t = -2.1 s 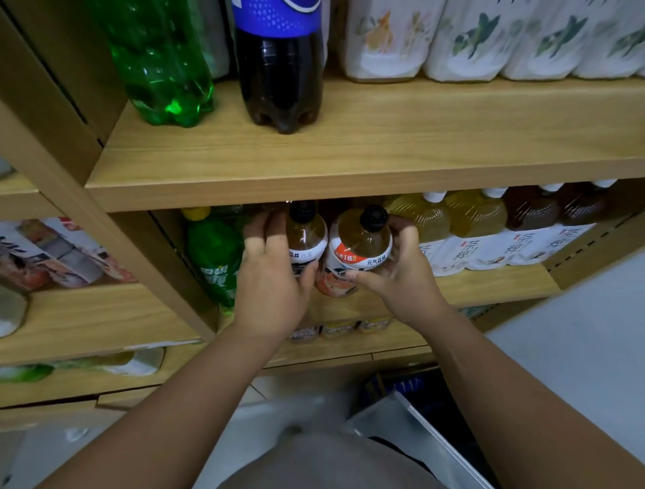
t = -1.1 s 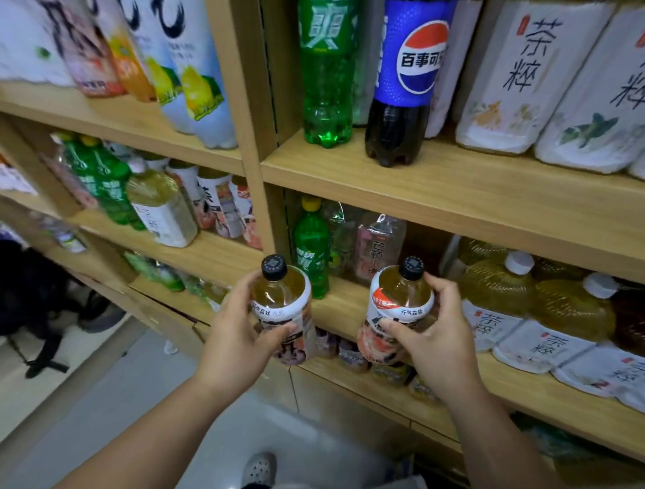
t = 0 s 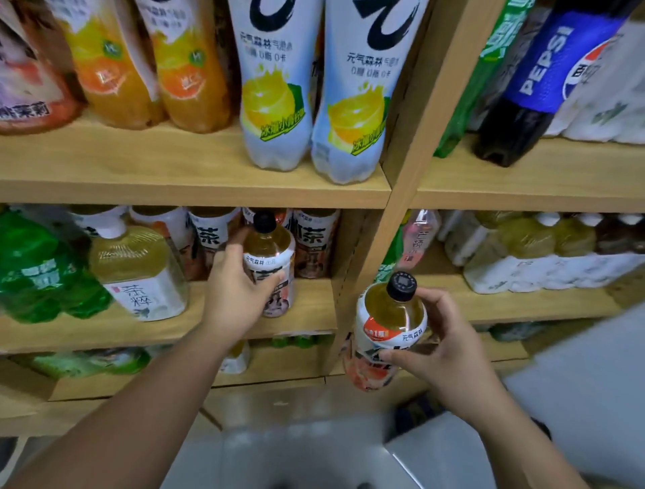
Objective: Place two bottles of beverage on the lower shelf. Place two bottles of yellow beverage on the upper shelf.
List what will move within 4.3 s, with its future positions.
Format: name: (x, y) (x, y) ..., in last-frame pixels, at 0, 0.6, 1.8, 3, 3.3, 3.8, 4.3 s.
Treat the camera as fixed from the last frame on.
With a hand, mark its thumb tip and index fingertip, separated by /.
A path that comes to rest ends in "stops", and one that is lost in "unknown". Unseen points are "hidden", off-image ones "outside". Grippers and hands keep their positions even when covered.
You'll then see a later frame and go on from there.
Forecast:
peach iced tea bottle with black cap and white label: (269, 264) (244, 270) (262, 264) (285, 255) stops
peach iced tea bottle with black cap and red-marked label: (385, 333) (309, 302) (318, 265) (334, 263) stops
yellow tea bottle with green leaf label: (234, 358) (234, 358) (234, 358) (234, 358) (234, 358) (225, 350) (215, 394)
left hand: (281, 272)/(250, 242) (252, 277)/(210, 242) (263, 294)/(240, 260) (213, 403)/(192, 373) (206, 366)/(193, 344) (204, 368)/(205, 342) (204, 409)/(194, 385)
right hand: (385, 364)/(402, 299) (292, 322)/(321, 262) (311, 283)/(336, 275) (259, 396)/(269, 378) (238, 357)/(247, 343) (224, 364)/(237, 360) (206, 412)/(218, 365)

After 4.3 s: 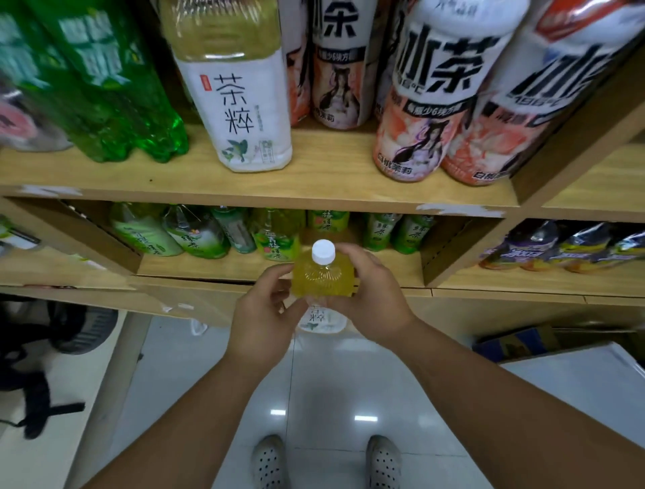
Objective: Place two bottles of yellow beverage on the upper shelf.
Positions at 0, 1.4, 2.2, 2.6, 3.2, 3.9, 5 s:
yellow tea bottle with green leaf label: (234, 76) (245, 80) (230, 97) (338, 129) hidden hidden hidden
yellow tea bottle with green leaf label: (322, 282) (317, 29) (343, 36) outside hidden hidden hidden
left hand: (310, 298)/(299, 267) (242, 90)/outside (233, 112)/outside (363, 160)/outside unknown
right hand: (314, 301)/(327, 248) (315, 109)/outside (330, 120)/outside (588, 196)/outside unknown

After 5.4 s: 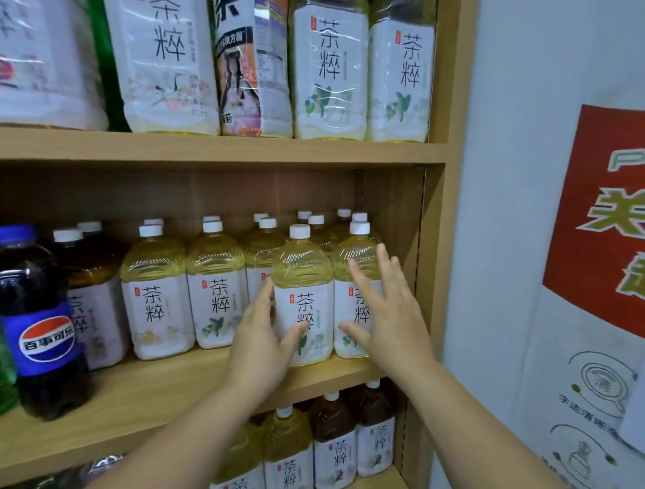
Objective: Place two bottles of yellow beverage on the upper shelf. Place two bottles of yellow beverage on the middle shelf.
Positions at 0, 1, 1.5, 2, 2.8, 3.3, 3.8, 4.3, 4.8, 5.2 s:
yellow tea bottle with green leaf label: (303, 297) (329, 287) (332, 285) (337, 280) stops
yellow tea bottle with green leaf label: (358, 290) (377, 276) (381, 276) stops
yellow tea bottle with green leaf label: (329, 62) (329, 62) (329, 62) (329, 62) (329, 62) (329, 62) (333, 62) (360, 33) (356, 28) (370, 3)
yellow tea bottle with green leaf label: (401, 67) (401, 67) (401, 67) (401, 67) (401, 67) (413, 56) (410, 59) (417, 55) (416, 55) (454, 44)
left hand: (308, 320)/(267, 269) (327, 315)/(304, 274) (327, 318)/(305, 275) (348, 231)/(326, 183) (315, 144)/(306, 105) (323, 93)/(291, 36) (359, 30)/outside (396, 21)/outside (379, 17)/outside outside
right hand: (336, 321)/(353, 256) (366, 319)/(372, 271) (374, 318)/(377, 271) (398, 189)/(415, 145) (372, 95)/(427, 75) (392, 97)/(447, 65) (394, 100)/(431, 85) (392, 103)/(438, 77) (395, 69)/(448, 33) (413, 76)/(452, 66)

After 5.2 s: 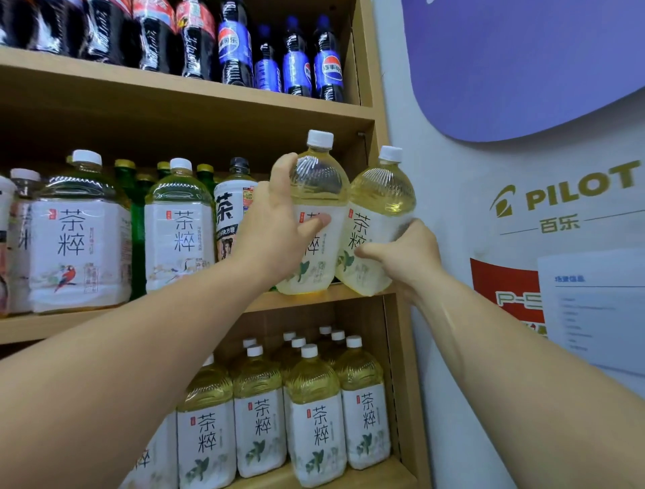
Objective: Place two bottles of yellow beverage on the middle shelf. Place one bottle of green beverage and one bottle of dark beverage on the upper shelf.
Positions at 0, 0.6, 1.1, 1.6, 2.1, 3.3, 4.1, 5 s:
yellow tea bottle with green leaf label: (313, 217) (259, 297) (197, 469) (197, 452) (200, 440) (200, 441) (206, 449) (206, 449)
yellow tea bottle with green leaf label: (376, 224) (372, 277) (313, 415) (287, 450) (277, 435) (264, 423) stops
Pepsi bottle with blue cap: (25, 488) (25, 488) (25, 488) (25, 488) (25, 488) (25, 488) (25, 488) (46, 475)
left hand: (325, 213)/(293, 155) (270, 305)/(231, 231) (200, 479)/(173, 407) (199, 453)/(172, 397) outside/(164, 440) outside/(169, 427) outside/(51, 488) outside
right hand: (350, 249)/(381, 231) (363, 316)/(376, 281) (298, 465)/(314, 410) outside/(291, 440) (265, 481)/(303, 397) (259, 473)/(272, 410) (193, 486)/(216, 431) outside

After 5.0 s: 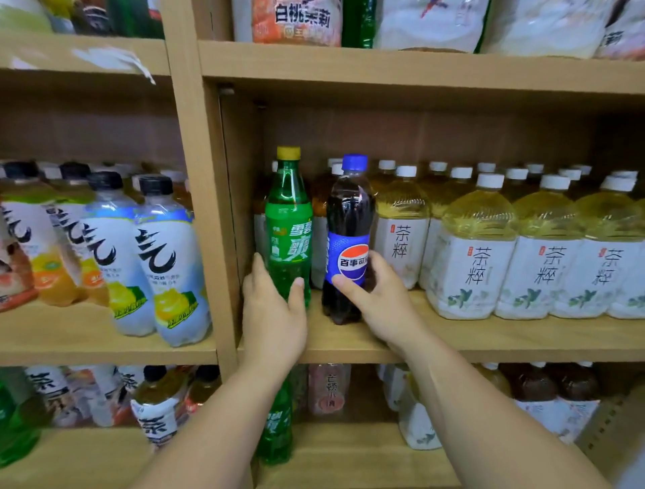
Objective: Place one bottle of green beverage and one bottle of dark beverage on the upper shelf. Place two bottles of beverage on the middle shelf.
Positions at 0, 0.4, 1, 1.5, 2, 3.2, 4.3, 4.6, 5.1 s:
green Sprite bottle with yellow cap: (289, 230) (297, 232) (317, 221) (636, 62) outside outside outside outside outside
Pepsi bottle with blue cap: (349, 240) (353, 240) (447, 230) outside outside outside outside outside outside
left hand: (294, 276)/(254, 250) (307, 281)/(276, 252) (332, 278)/(321, 246) outside outside outside outside outside outside
right hand: (333, 280)/(348, 256) (335, 286)/(352, 258) (427, 295)/(438, 252) outside outside outside outside outside outside

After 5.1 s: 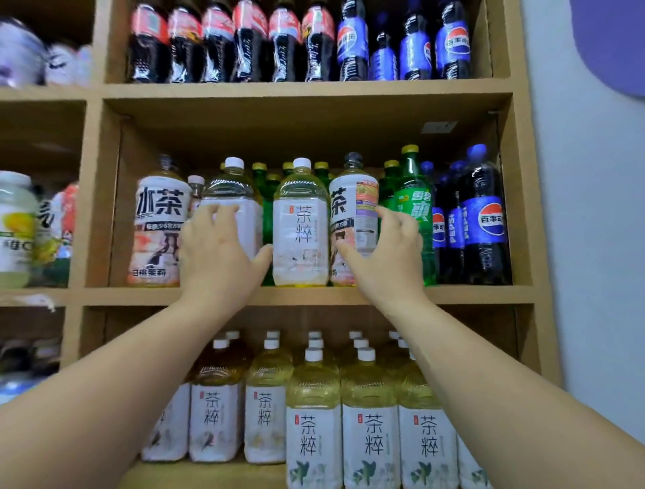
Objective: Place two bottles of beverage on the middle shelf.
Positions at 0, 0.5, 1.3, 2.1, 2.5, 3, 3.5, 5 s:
amber tea bottle with red bird label: (233, 214) (229, 223) (230, 221) (213, 208) (156, 278) (126, 457) (156, 427) (156, 431)
yellow tea bottle with crane label: (300, 224) (295, 221) (284, 222) (285, 211) (285, 301) (253, 444) (248, 440) (254, 414)
left hand: (267, 245)/(231, 208) (239, 247)/(211, 227) (228, 242)/(213, 220) (211, 222)/(177, 185) (154, 326)/(108, 264) (127, 486)/(89, 435) (153, 451)/(140, 406) (150, 483)/(138, 418)
right hand: (340, 239)/(372, 208) (272, 241)/(317, 201) (270, 237)/(309, 204) (277, 229)/(319, 195) (287, 337)/(327, 280) (251, 483)/(284, 417) (237, 478)/(279, 427) (231, 473)/(252, 411)

